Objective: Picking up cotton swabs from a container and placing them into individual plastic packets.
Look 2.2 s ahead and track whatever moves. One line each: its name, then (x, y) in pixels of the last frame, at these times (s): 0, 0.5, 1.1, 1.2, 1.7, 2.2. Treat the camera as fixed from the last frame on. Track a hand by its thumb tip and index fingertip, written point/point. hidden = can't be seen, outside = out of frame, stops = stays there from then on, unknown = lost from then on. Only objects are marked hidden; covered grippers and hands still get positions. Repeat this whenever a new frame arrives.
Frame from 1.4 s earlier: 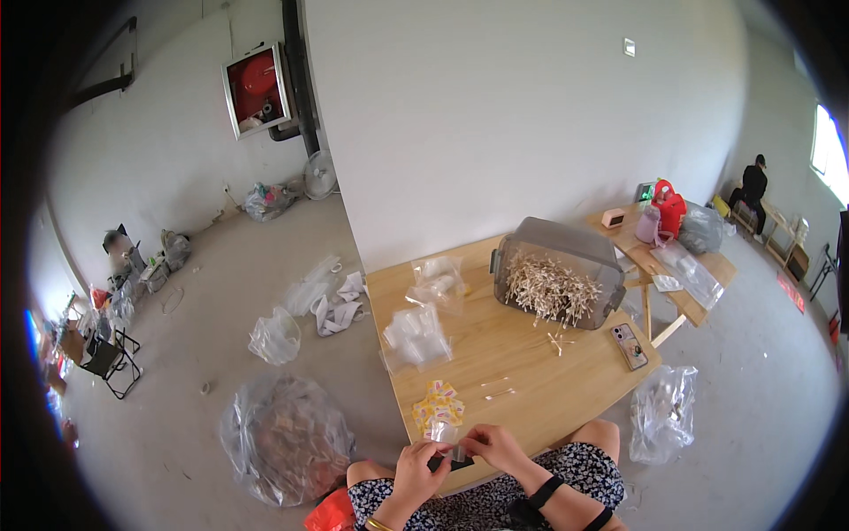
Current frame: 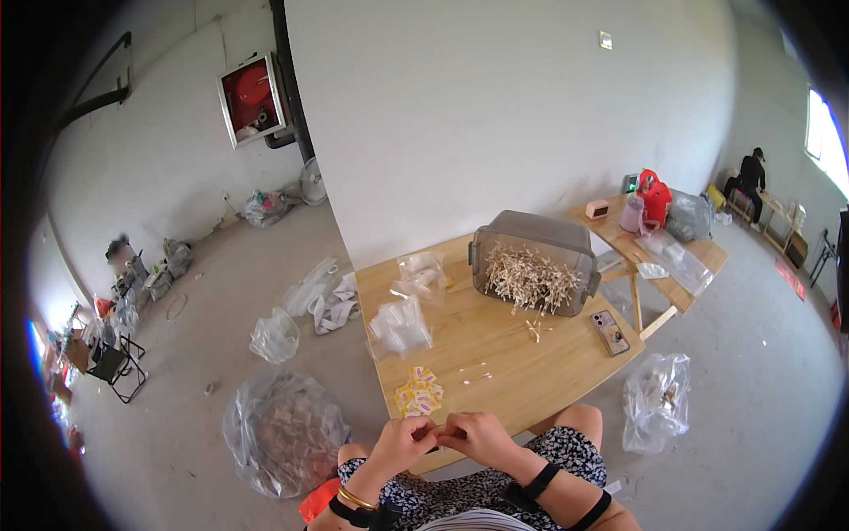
small clear plastic packet: hidden (431, 445) (427, 450) (425, 451) (419, 460) (413, 463)
left hand: (437, 434)/(433, 435) (450, 465)/(437, 408) (441, 463)/(428, 421) (438, 464)/(425, 427) (432, 475)/(416, 441) (426, 475)/(414, 445)
right hand: (440, 439)/(454, 437) (436, 438)/(444, 441) (429, 446)/(431, 445) (430, 449)/(432, 447) (426, 453)/(430, 453) (421, 456)/(426, 457)

